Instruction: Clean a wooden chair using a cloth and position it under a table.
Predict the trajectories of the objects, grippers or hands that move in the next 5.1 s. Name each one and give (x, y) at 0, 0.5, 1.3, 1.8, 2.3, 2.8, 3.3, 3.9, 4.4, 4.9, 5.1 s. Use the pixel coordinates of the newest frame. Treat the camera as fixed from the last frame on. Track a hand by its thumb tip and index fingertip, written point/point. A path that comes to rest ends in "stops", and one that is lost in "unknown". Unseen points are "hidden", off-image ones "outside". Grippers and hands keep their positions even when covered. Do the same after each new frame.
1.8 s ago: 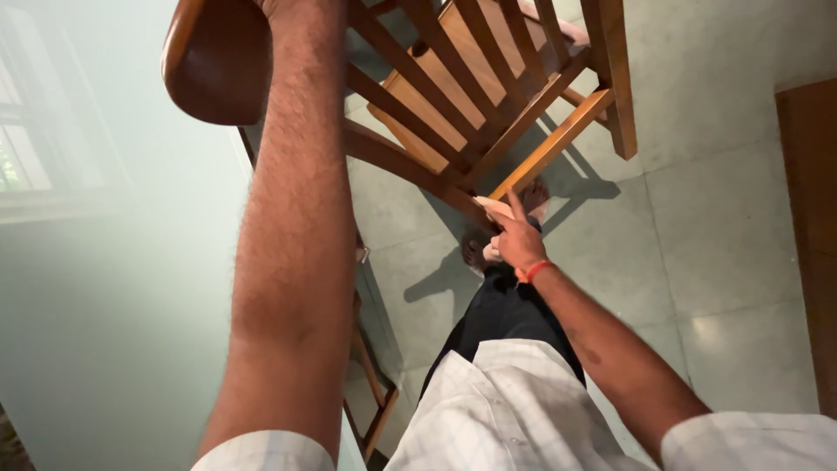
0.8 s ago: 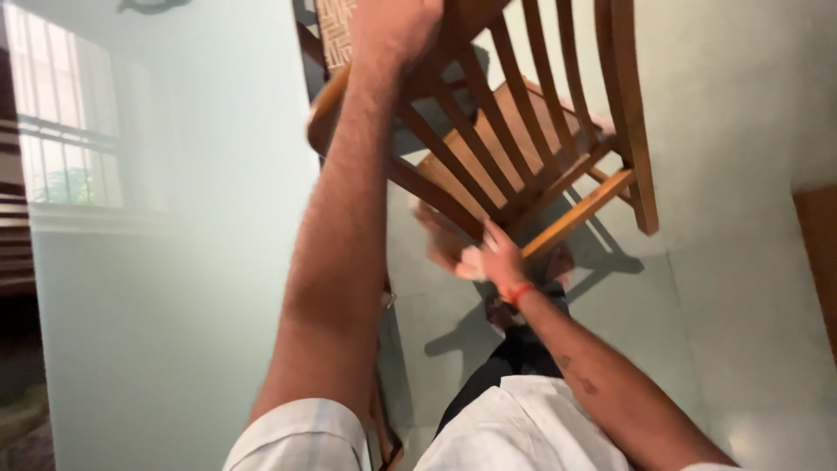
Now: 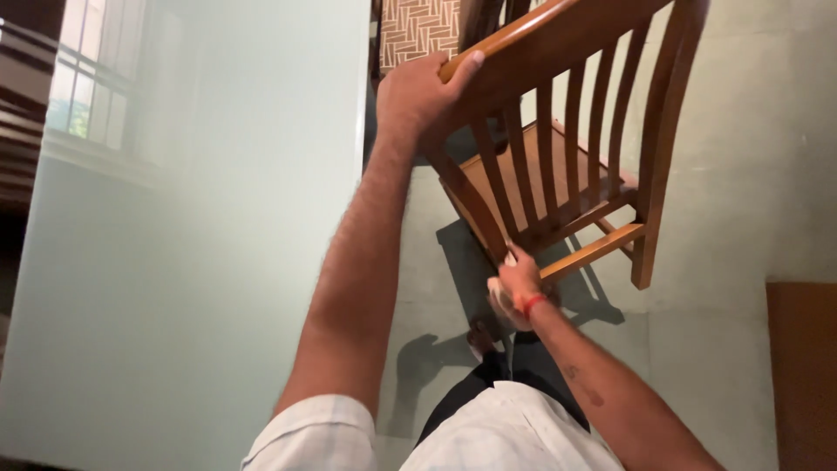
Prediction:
wooden chair with slatted back: (534, 173) (542, 166) (545, 136) (544, 136) (542, 132) (562, 131) (545, 133) (509, 138) (547, 139) (518, 143) (533, 132)
pale pink cleaning cloth: (500, 294) (460, 236) (464, 197) (481, 123) (516, 233) (498, 69) (524, 228) (523, 88) (547, 217) (564, 45) (590, 164)
left hand: (477, 59)/(450, 77) (482, 49)/(444, 77) (473, 31)/(435, 63) (475, 37)/(433, 67) (457, 19)/(426, 52) (464, 21)/(427, 51) (454, 19)/(417, 47) (453, 19)/(419, 35) (440, 22)/(405, 37) (444, 19)/(405, 54) (443, 19)/(405, 38)
right hand: (504, 261)/(506, 237) (490, 236)/(496, 204) (503, 172)/(501, 162) (473, 127)/(483, 115) (518, 232)/(519, 222) (495, 70)/(505, 60) (537, 216)/(537, 209) (527, 67)/(535, 49) (562, 201)/(564, 200) (563, 48)/(566, 28) (565, 126)/(565, 115)

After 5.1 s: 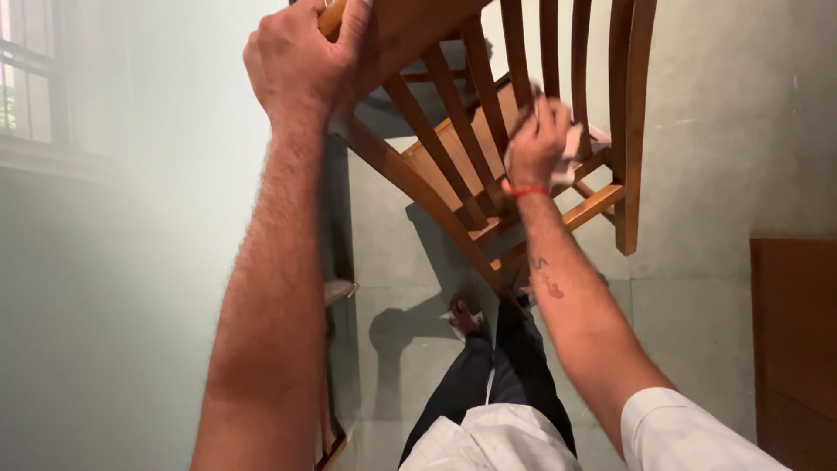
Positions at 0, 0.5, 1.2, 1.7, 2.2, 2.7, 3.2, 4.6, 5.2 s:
wooden chair with slatted back: (490, 131) (498, 142) (496, 134) (479, 137) (498, 135) (500, 158) (518, 174) (551, 192) (540, 201)
pale pink cleaning cloth: (562, 150) (542, 117) (532, 165) (536, 50) (539, 191) (537, 251) (525, 317) (727, 156) (710, 158)
left hand: (367, 4)/(329, 25) (365, 1)/(325, 53) (355, 1)/(317, 52) (350, 10)/(316, 59) (349, 4)/(309, 60) (369, 40)/(334, 62) (462, 77)/(412, 83) (466, 147)/(425, 140) (453, 139)/(393, 155)
right hand: (534, 108)/(533, 96) (575, 65)/(576, 57) (530, 162)/(565, 124) (525, 67)/(549, 33) (562, 174)/(562, 145) (545, 270)/(541, 250) (535, 264)/(524, 245) (786, 35)/outside (772, 31)/(802, 0)

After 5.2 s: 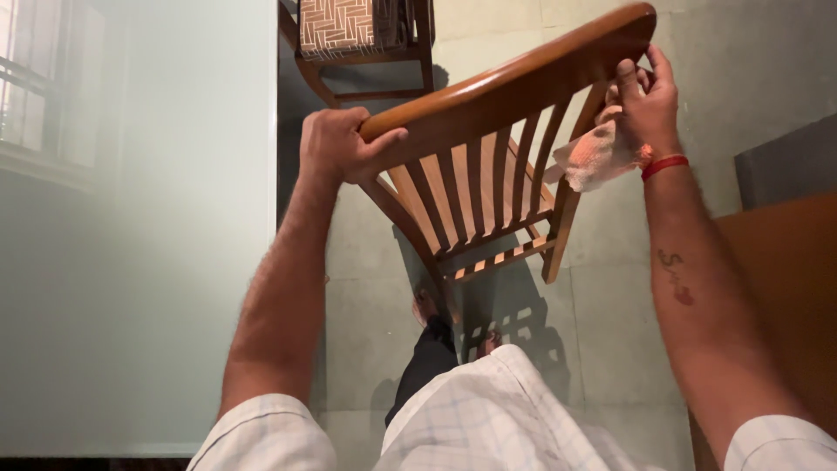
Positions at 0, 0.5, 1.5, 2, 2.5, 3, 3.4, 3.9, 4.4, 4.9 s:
wooden chair with slatted back: (473, 183) (482, 205) (493, 228) (506, 262) (498, 313) (429, 362) (401, 361) (411, 357) (407, 353) (428, 380)
pale pink cleaning cloth: (596, 154) (601, 175) (610, 270) (621, 331) (620, 376) (562, 353) (538, 317) (536, 309) (531, 318) (555, 404)
left hand: (404, 131)/(359, 144) (425, 165)/(380, 166) (444, 259)/(398, 243) (468, 350)/(424, 335) (455, 418)/(413, 405) outside outside (459, 465)/(419, 466) (462, 465)/(427, 466) outside/(504, 424)
right hand: (624, 64)/(646, 45) (646, 75)/(621, 97) (663, 203)/(643, 203) (679, 272)/(660, 258) (657, 314)/(645, 294) (570, 284)/(551, 264) (542, 242)/(525, 235) (548, 225)/(524, 229) (548, 232)/(528, 229) (555, 316)/(532, 308)

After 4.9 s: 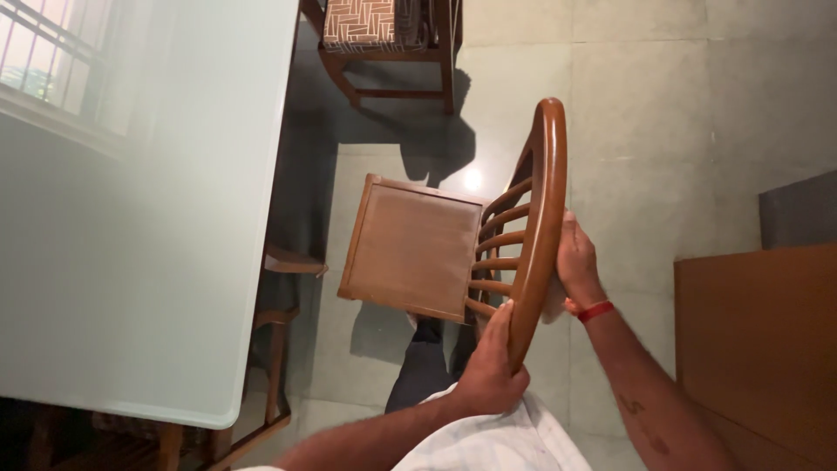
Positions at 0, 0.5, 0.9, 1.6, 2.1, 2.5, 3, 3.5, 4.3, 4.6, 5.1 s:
wooden chair with slatted back: (442, 255) (458, 275) (462, 274) (459, 253) (459, 208) (464, 203) (461, 197) (447, 197) (443, 197) (441, 194) (446, 201)
pale pink cleaning cloth: (553, 301) (573, 397) (546, 414) (563, 337) (560, 211) (571, 208) (569, 217) (554, 191) (546, 173) (543, 173) (553, 185)
left hand: (518, 366)/(505, 301) (566, 376)/(541, 308) (600, 338)/(565, 268) (628, 243)/(578, 187) (434, 260)/(426, 252) (396, 264)/(390, 256) (397, 252)/(374, 264) (402, 278)/(389, 279) (398, 281)/(382, 280) (401, 281)/(380, 264) (399, 273)/(382, 279)
right hand: (573, 213)/(550, 215) (580, 329)/(572, 309) (548, 360)/(567, 337) (564, 286)/(584, 275) (564, 143)/(579, 140) (575, 142)/(594, 137) (570, 157)/(578, 147) (547, 140)/(551, 131) (531, 116)/(537, 105) (537, 114)/(540, 106) (548, 126)/(558, 109)

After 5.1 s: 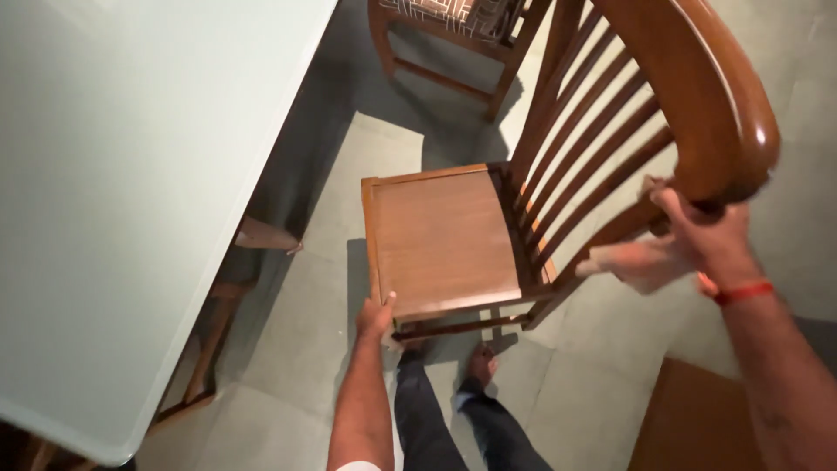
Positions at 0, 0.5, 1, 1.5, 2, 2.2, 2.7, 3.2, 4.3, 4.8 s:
wooden chair with slatted back: (481, 235) (481, 228) (473, 221) (465, 181) (455, 163) (455, 165) (459, 163) (459, 163) (457, 155) (452, 153)
pale pink cleaning cloth: (638, 263) (641, 260) (615, 210) (574, 91) (540, 33) (541, 39) (536, 99) (528, 225) (398, 194) (514, 199)
left hand: (394, 294)/(371, 294) (387, 293)/(378, 300) (368, 280)/(363, 293) (356, 231)/(350, 240) (356, 209)/(350, 218) (355, 209)/(345, 221) (372, 211)/(350, 203) (374, 216)/(351, 197) (376, 233)/(338, 197) (375, 232)/(336, 209)
right hand: (656, 196)/(669, 179) (665, 199)/(662, 187) (628, 136)/(631, 127) (573, 8)/(578, 7) outside outside (544, 28)/(565, 19) (547, 161)/(550, 159) (399, 191)/(392, 195) (479, 183)/(478, 166)

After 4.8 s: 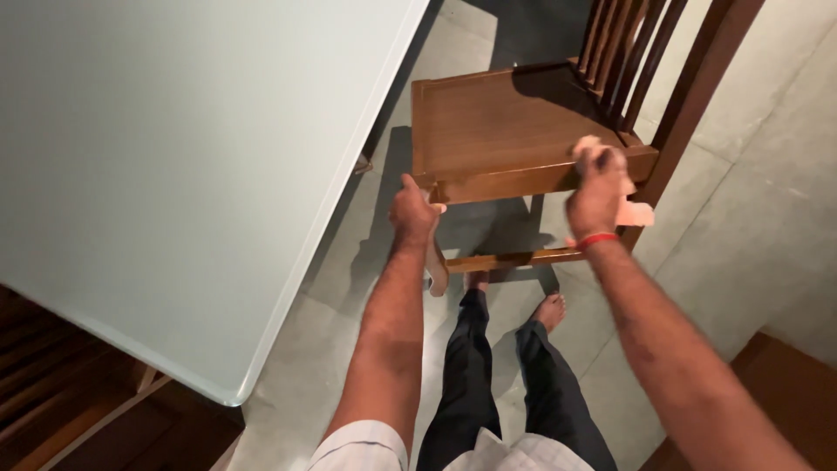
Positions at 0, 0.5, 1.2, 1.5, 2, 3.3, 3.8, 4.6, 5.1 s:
wooden chair with slatted back: (552, 124) (561, 121) (557, 116) (563, 117) (563, 120) (569, 116) (565, 120) (587, 114) (580, 115)
pale pink cleaning cloth: (625, 199) (490, 184) (536, 177) (572, 205) (618, 200) (499, 260) (549, 245) (507, 244) (625, 233)
left hand: (444, 208)/(403, 175) (445, 205)/(405, 176) (441, 203)/(401, 175) (440, 201)/(401, 174) (428, 194)/(401, 176) (442, 194)/(403, 171) (441, 195)/(403, 169) (453, 182)/(418, 160) (457, 181)/(417, 154)
right hand: (582, 173)/(585, 150) (507, 185)/(492, 161) (535, 212)/(553, 163) (534, 201)/(551, 176) (612, 215)/(629, 187) (495, 279)/(500, 250) (580, 281)/(566, 247) (513, 274)/(502, 234) (603, 248)/(617, 231)

